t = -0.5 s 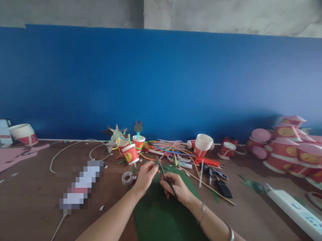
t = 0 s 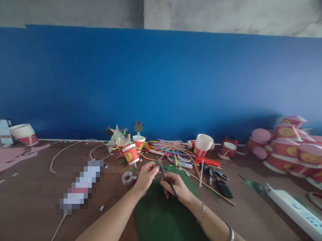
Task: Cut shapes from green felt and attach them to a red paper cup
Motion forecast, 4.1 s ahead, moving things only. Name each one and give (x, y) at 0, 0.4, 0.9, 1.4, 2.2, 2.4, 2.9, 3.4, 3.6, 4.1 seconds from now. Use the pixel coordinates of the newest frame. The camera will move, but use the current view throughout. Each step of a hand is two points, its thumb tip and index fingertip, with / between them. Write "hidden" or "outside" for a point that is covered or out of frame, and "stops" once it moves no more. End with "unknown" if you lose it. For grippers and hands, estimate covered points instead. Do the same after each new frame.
black-handled scissors: (166, 177) (166, 178) (166, 177) (165, 178) (165, 180) (165, 179) (169, 175) (170, 174) (170, 175) (172, 174)
tiny green felt cutout: (158, 164) (158, 165) (159, 166) (158, 168) (157, 170) (157, 170) (163, 168) (157, 163) (151, 163) (153, 163)
left hand: (160, 167)/(157, 173) (160, 168)/(156, 174) (161, 170)/(157, 174) (160, 171)/(156, 175) (158, 175)/(156, 176) (158, 173)/(155, 175) (163, 172)/(161, 176) (155, 164)/(155, 165) (149, 161)/(149, 160) (147, 163)/(151, 163)
right hand: (159, 183)/(162, 184) (159, 182)/(162, 184) (160, 182)/(163, 185) (160, 184)/(162, 186) (160, 186)/(163, 188) (160, 185)/(163, 187) (163, 179)/(166, 180) (164, 178)/(166, 179) (165, 178)/(166, 180) (167, 172)/(170, 171)

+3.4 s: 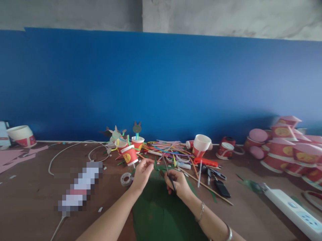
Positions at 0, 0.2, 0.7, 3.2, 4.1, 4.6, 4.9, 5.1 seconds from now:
left hand: (154, 165)/(154, 165) (148, 162)/(148, 161) (146, 164)/(150, 164) unknown
right hand: (163, 178)/(165, 180) (164, 178)/(164, 180) (166, 172)/(169, 172) (166, 174)/(168, 171) (165, 174)/(168, 172) (165, 173)/(168, 172) (165, 173)/(168, 171) (167, 171)/(170, 167)

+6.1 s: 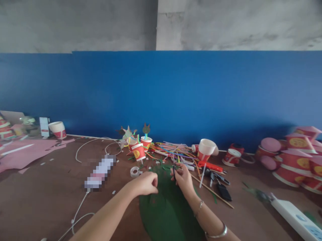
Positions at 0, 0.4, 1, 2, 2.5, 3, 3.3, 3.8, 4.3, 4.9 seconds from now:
black-handled scissors: (174, 171) (177, 168) (166, 177) (167, 175) (167, 174) (177, 170) (179, 170) (167, 174) stops
small squarish green felt piece: hidden (169, 168) (157, 155) (163, 160) (156, 155) (165, 168) (167, 167) (159, 160) (160, 160) (161, 162)
left hand: (157, 192)/(156, 186) (166, 166)/(162, 170) (154, 158)/(153, 164) (160, 161)/(158, 169) (154, 158)/(152, 161) (164, 166)/(163, 166) (165, 165)/(161, 170) (158, 160)/(155, 164) (158, 160)/(154, 166) (159, 160)/(156, 167)
right hand: (172, 168)/(175, 164) (171, 168)/(175, 165) (160, 179)/(163, 181) (160, 177)/(163, 180) (162, 178)/(165, 181) (170, 169)/(173, 167) (172, 167)/(174, 167) (162, 177)/(163, 180) stops

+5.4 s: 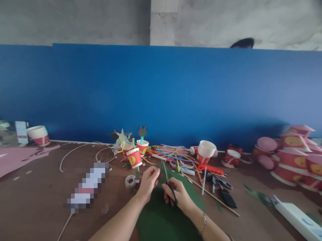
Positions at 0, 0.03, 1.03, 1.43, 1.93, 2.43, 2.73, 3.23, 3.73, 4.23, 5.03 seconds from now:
black-handled scissors: (168, 181) (168, 181) (176, 176) (178, 176) (169, 180) stops
small squarish green felt piece: (162, 171) (162, 171) (165, 179) (168, 181) (163, 173) (165, 172) (164, 172) (165, 171) stops
left hand: (160, 169)/(157, 177) (160, 169)/(157, 177) (163, 175)/(157, 180) (167, 184)/(164, 186) (161, 170)/(159, 177) (163, 172)/(160, 179) (162, 171)/(160, 178) (164, 170)/(161, 177) (164, 170)/(161, 176) stops
right hand: (160, 185)/(164, 188) (160, 185)/(165, 188) (171, 174)/(170, 180) (171, 174)/(173, 180) (163, 182)/(164, 185) (163, 182)/(165, 186) (162, 182)/(164, 186) (163, 182)/(166, 185) stops

